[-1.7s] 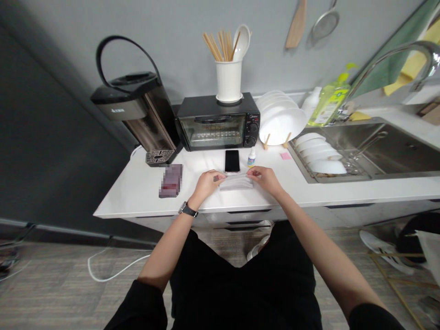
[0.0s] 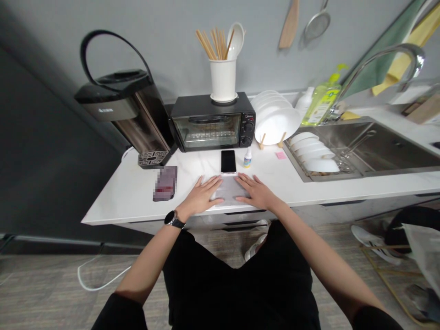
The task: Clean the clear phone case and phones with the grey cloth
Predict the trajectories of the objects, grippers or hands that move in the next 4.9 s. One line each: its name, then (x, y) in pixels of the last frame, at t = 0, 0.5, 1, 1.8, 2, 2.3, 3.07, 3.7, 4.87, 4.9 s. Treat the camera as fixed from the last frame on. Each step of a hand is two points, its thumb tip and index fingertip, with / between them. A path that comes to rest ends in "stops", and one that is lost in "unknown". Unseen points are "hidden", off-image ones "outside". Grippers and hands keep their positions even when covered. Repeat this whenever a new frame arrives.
small white spray bottle: (247, 159) (247, 159) (247, 159) (248, 159) (247, 170) (245, 183) (261, 163) (264, 174) (243, 179) (243, 179)
left hand: (224, 201)/(225, 180) (225, 205)/(228, 181) (224, 205)/(227, 183) (241, 162)/(246, 148) (242, 170)/(238, 165) (239, 182)/(231, 184) (253, 159)/(255, 160) (220, 159)/(224, 156) stops
right hand: (237, 199)/(235, 177) (237, 199)/(234, 177) (237, 203)/(234, 181) (243, 161)/(241, 158) (240, 173)/(241, 169) (245, 184)/(247, 180) (258, 164)/(255, 163) (266, 166)/(257, 158) (245, 183)/(235, 178) (245, 183)/(235, 178)

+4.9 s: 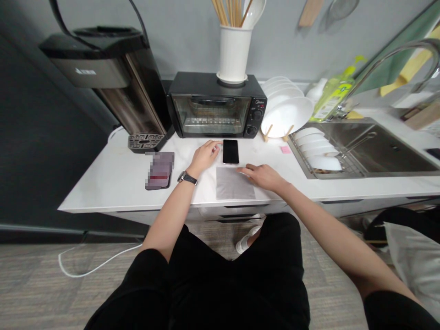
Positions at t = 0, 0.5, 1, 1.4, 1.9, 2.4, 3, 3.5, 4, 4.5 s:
small white spray bottle: (245, 171) (245, 171) (271, 148) stops
black smartphone: (230, 151) (230, 151) (230, 151) (230, 151) (232, 146) (232, 145) (233, 144) (233, 144) (230, 136) (233, 135)
clear phone case: (230, 151) (230, 151) (230, 151) (230, 151) (231, 147) (232, 146) (232, 146) (232, 145) (230, 139) (233, 138)
left hand: (218, 149)/(223, 144) (218, 150)/(223, 146) (217, 151)/(222, 147) (217, 153)/(220, 146) (237, 158)/(225, 147) (227, 156)/(229, 139) (228, 155)/(229, 139) (230, 153)/(229, 138) (228, 150)/(224, 127) (232, 149)/(225, 125)
right hand: (247, 176)/(237, 170) (247, 177)/(236, 170) (266, 154)/(279, 130) (278, 150)/(289, 135) (237, 143)/(230, 145) (238, 133)/(236, 131) (243, 130)/(237, 138) (244, 131)/(237, 138) (243, 129)/(237, 133) (248, 126)/(240, 132)

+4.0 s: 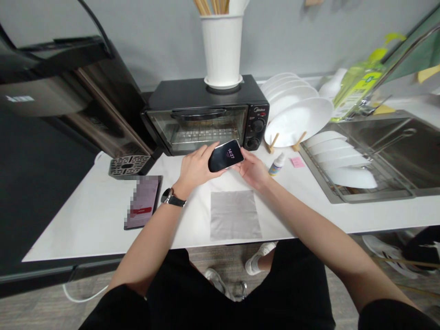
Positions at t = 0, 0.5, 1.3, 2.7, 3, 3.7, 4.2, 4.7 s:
grey cloth: (234, 214) (234, 214) (234, 214) (234, 214) (234, 214) (234, 214) (234, 215) (271, 216)
black smartphone: (225, 156) (228, 155) (225, 151) (229, 171) (228, 171) (222, 174) stops
clear phone case: (226, 158) (230, 156) (236, 159) (231, 175) (229, 174) (221, 195) (206, 206) (227, 209)
left hand: (225, 170)/(218, 143) (230, 169)/(219, 141) (232, 166)/(223, 141) (229, 185)/(232, 164) (229, 187)/(233, 165) (221, 213)/(209, 185) (207, 222)/(196, 199) (221, 224)/(213, 196)
right hand: (241, 146)/(234, 150) (247, 142)/(238, 149) (241, 148)/(237, 148) (240, 151)/(236, 157) (239, 151)/(235, 156) (237, 175)/(233, 174) (246, 215)/(244, 196) (289, 205)/(285, 203)

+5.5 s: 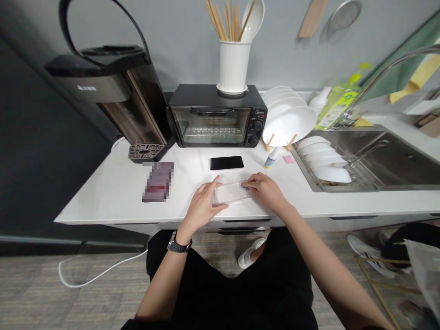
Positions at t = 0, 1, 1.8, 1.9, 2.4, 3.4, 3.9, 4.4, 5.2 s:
grey cloth: (250, 188) (241, 196) (227, 191) (221, 196) (241, 198) (244, 193) (229, 213) (260, 202) (218, 207)
right hand: (249, 187)/(242, 185) (238, 198)/(236, 204) (227, 190)/(223, 193) (222, 195)/(217, 198) (239, 197)/(235, 202) (237, 187)/(237, 187) (227, 205)/(222, 207) (264, 199)/(254, 197) (219, 198)/(218, 203)

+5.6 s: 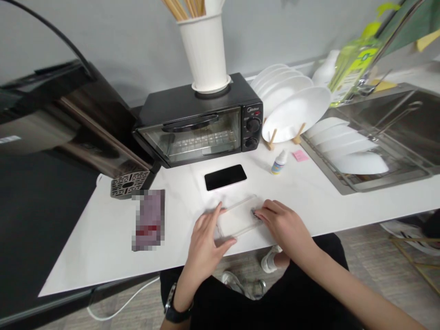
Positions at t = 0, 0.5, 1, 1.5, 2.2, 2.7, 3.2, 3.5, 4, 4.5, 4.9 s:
grey cloth: (257, 214) (243, 206) (224, 231) (259, 207) (229, 231) (253, 203) (222, 230) (243, 222) (247, 206) (223, 233) (257, 213)
right hand: (259, 214)/(257, 219) (244, 206)/(243, 210) (229, 232)/(232, 240) (264, 206)/(263, 209) (233, 233)/(236, 237) (260, 203)/(260, 207) (224, 236)/(223, 241) (251, 222)/(252, 229) (252, 205)/(251, 210) (232, 237)/(232, 241) (269, 212)/(266, 216)

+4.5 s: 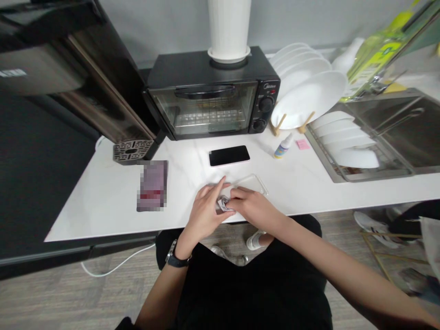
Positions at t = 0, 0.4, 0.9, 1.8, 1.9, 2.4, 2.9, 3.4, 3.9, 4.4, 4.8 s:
grey cloth: (223, 204) (256, 190) (220, 201) (236, 188) (229, 193) (240, 196) (251, 183) (224, 203) (256, 190) (255, 190) (227, 196)
right hand: (231, 208)/(230, 211) (267, 190)/(264, 194) (222, 204)/(221, 208) (240, 187)/(240, 192) (229, 194)/(229, 199) (253, 202)/(249, 203) (258, 188)/(251, 187) (235, 210)/(230, 210) (274, 195)/(264, 193) (263, 191)/(261, 195) (231, 193)/(228, 196)

